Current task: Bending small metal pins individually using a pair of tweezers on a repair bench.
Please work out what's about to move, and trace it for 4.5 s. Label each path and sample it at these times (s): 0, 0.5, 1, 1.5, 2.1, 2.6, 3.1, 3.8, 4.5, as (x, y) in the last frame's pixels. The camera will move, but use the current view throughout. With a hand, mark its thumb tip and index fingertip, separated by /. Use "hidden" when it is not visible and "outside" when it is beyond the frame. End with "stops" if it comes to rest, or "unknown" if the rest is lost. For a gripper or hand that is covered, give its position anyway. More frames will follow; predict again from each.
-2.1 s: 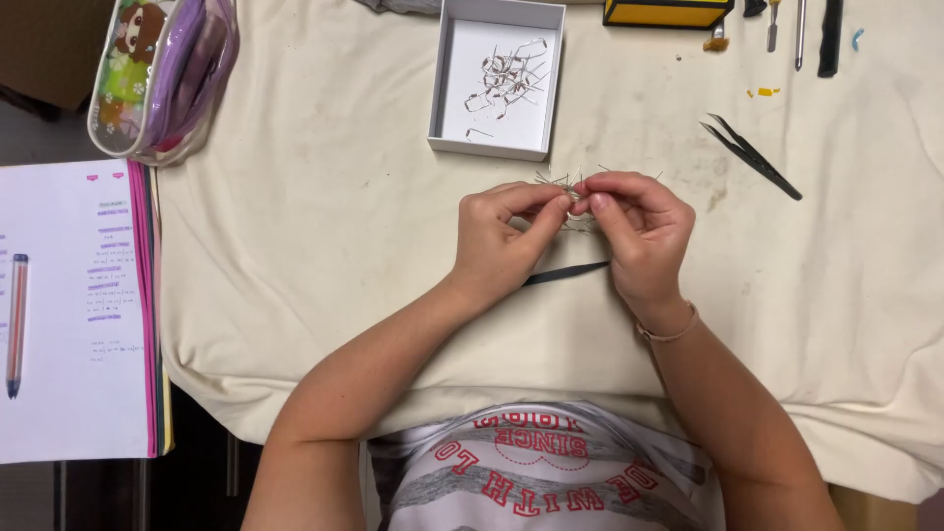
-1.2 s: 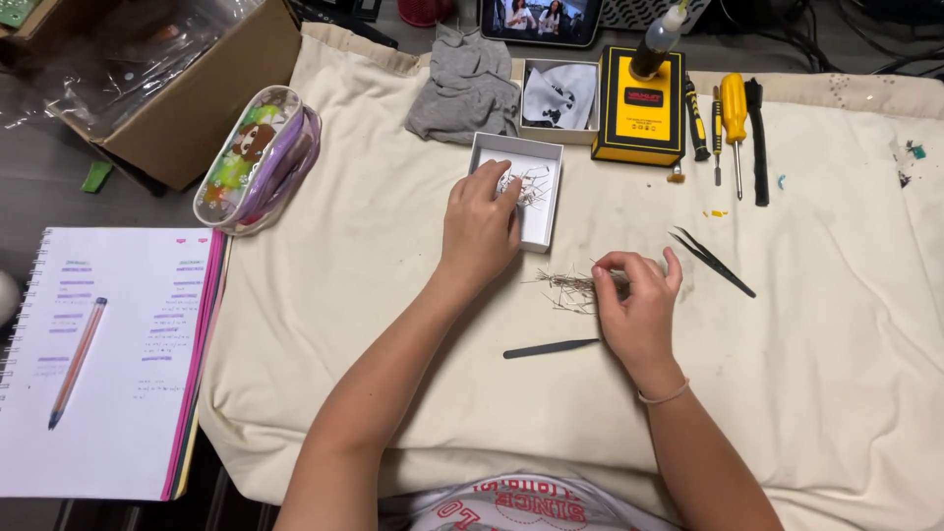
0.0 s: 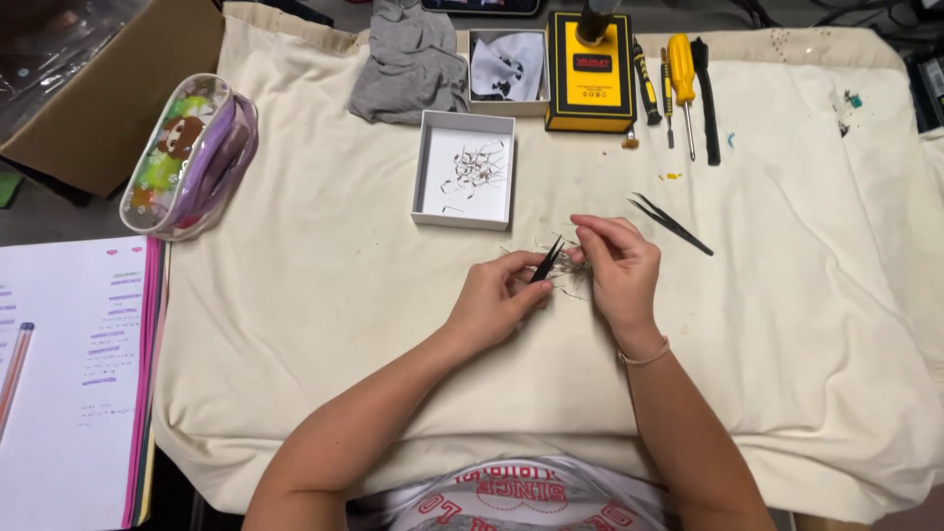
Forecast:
straight black tweezers: (544, 265) (540, 267) (541, 264) (541, 267) (544, 266) (557, 282) (558, 277) (553, 283) (557, 295)
small metal pin: (571, 240) (556, 236) (554, 238) (555, 239) (556, 242) (568, 260) (570, 258) (568, 261) (571, 267)
left hand: (547, 290)/(546, 264) (542, 286)/(545, 265) (546, 283)/(549, 268) (548, 277)/(553, 274) (547, 278)/(554, 277) (561, 293)/(566, 289) (561, 289)/(565, 291) (561, 289)/(564, 289) (569, 298)/(573, 298)
right hand: (581, 227)/(576, 216) (577, 241)/(564, 224) (572, 248)/(580, 214) (568, 250)/(578, 210) (572, 251)/(576, 208) (592, 252)/(557, 254) (585, 262)/(551, 254) (573, 268)/(554, 253) (573, 279)/(549, 255)

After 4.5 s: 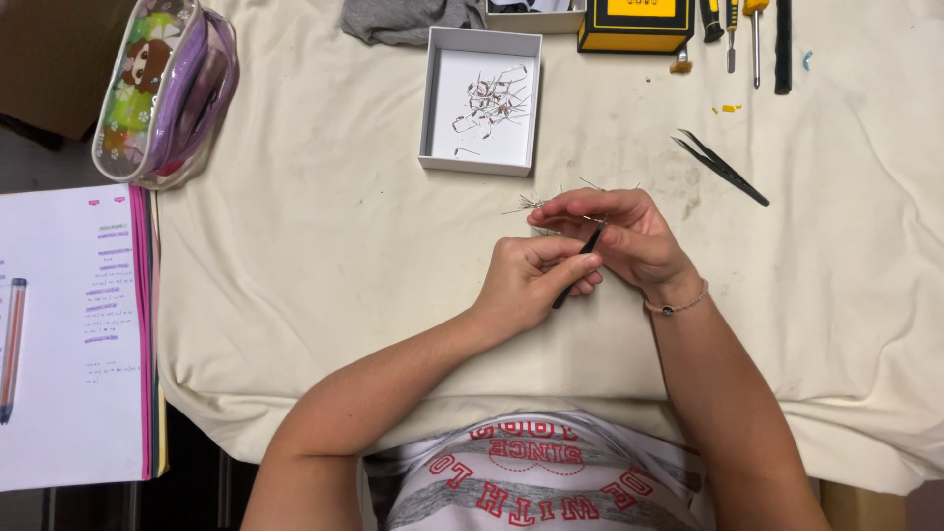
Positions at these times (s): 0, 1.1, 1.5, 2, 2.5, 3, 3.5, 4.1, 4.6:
straight black tweezers: (583, 257) (572, 246) (558, 272) (547, 307) stops
small metal pin: (600, 223) (591, 200) (609, 186) (568, 201) stops
left hand: (596, 258)/(600, 257) (587, 248)/(590, 242) (571, 287)/(555, 271) (556, 215)/(565, 202) (540, 198)/(551, 197) (549, 209)/(558, 208) (563, 219)/(569, 211) (559, 215)/(561, 209) (556, 211)/(558, 205)
right hand: (602, 238)/(575, 210) (594, 214)/(592, 211) (625, 176)/(625, 179) (580, 205)/(579, 202) (561, 218)/(585, 205) (568, 209)/(562, 202) (579, 205)/(584, 192) (573, 210)/(573, 196) (573, 211)/(575, 195)

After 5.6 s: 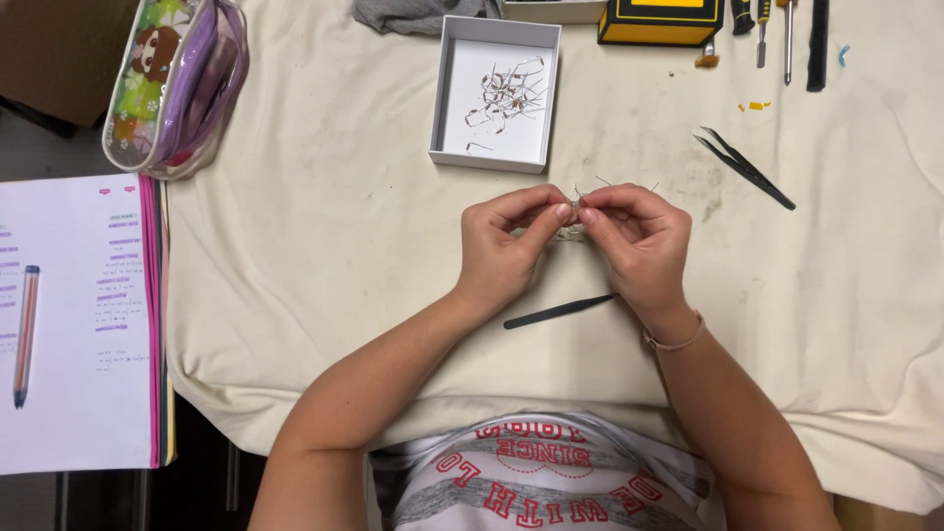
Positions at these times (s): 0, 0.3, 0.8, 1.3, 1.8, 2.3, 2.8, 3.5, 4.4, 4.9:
straight black tweezers: (559, 310) (559, 310) (559, 310) (559, 310) (559, 310) (559, 310) (559, 310) (583, 304) (576, 215) (575, 214)
small metal pin: hidden hidden hidden hidden hidden hidden hidden hidden (632, 191) (613, 181)
left hand: (567, 207)/(569, 198) (575, 216)/(576, 204) (573, 212)/(574, 207) (566, 203)/(569, 199) (574, 208)/(574, 199) (576, 208)/(574, 197) (484, 109)/(498, 89) (600, 320)/(588, 273) (581, 216)/(599, 211) (576, 217)/(592, 215)
right hand: (584, 210)/(586, 200) (590, 206)/(592, 203) (587, 211)/(592, 196) (580, 216)/(590, 191) (582, 211)/(590, 190) (582, 208)/(593, 188) (585, 215)/(584, 214) (604, 197)/(607, 198) (647, 181)/(644, 175) (625, 191)/(638, 152)

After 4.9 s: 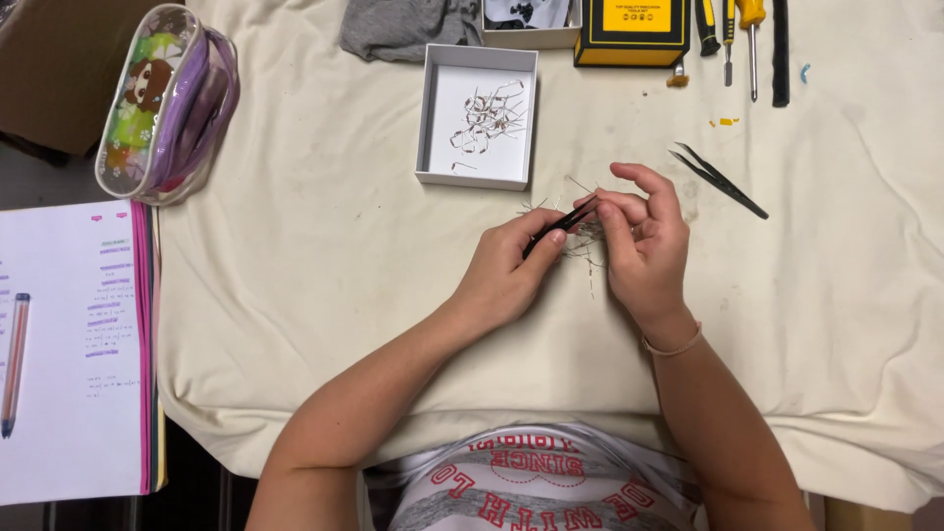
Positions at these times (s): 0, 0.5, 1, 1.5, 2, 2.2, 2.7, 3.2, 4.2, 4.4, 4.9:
straight black tweezers: (558, 227) (555, 225) (564, 222) (583, 247) (586, 251) (590, 256) (590, 253) (592, 256) (563, 254) (543, 294) (528, 300)
small metal pin: (593, 195) (589, 199) (590, 202) (609, 234) (613, 238) (618, 245) (617, 239) (616, 243) (613, 189) (622, 181) hidden
left hand: (559, 230)/(574, 227) (552, 228)/(566, 234) (552, 228)/(569, 243) (574, 251)/(583, 270) (579, 257)/(587, 277) (585, 262)/(595, 280) (585, 258)/(596, 278) (588, 260)/(596, 281) (563, 267)/(570, 250) (530, 303)/(540, 289) (509, 245)/(514, 231)
right hand: (605, 204)/(615, 167) (598, 211)/(614, 178) (594, 215)/(605, 188) (616, 249)/(594, 216) (612, 270)/(596, 223) (607, 269)/(599, 229) (608, 260)/(600, 224) (608, 267)/(593, 230) (628, 180)/(619, 179) (626, 181)/(625, 167) (569, 221)/(568, 215)

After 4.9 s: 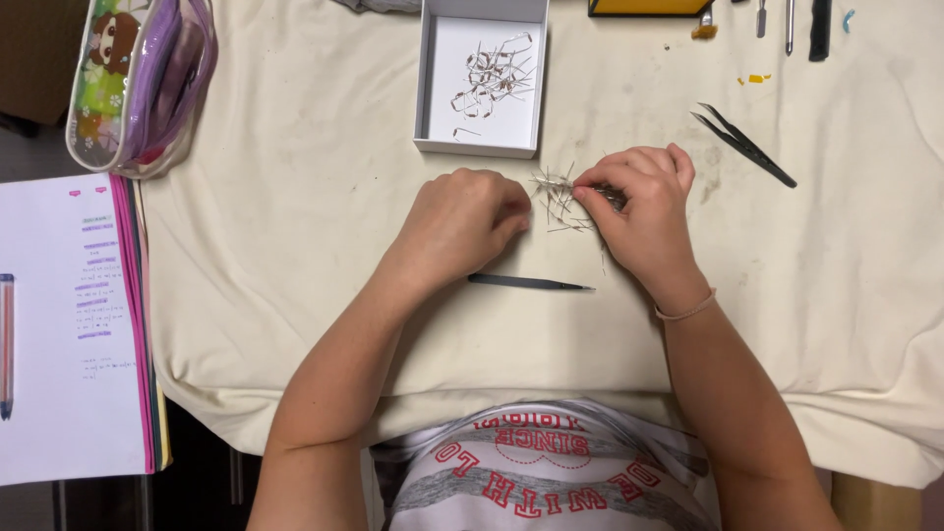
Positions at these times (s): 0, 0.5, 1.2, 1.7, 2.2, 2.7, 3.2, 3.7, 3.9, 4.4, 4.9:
left hand: (515, 217)/(521, 202) (518, 207)/(527, 178) (512, 192)/(508, 198) (504, 192)/(508, 194) (532, 218)/(538, 227) (531, 172)/(534, 175) (533, 197)/(531, 203) (556, 209)/(560, 184) (562, 211)/(565, 193) (568, 208)/(574, 200) (556, 196)/(564, 187)
right hand: (579, 190)/(579, 183) (612, 160)/(609, 158) (694, 152)/(682, 112) (624, 209)/(629, 180) (658, 163)/(646, 159) (690, 144)/(686, 122) (570, 198)/(574, 202) (591, 194)/(592, 192) (580, 204)/(579, 202) (577, 202)/(585, 178) (573, 197)/(575, 187)

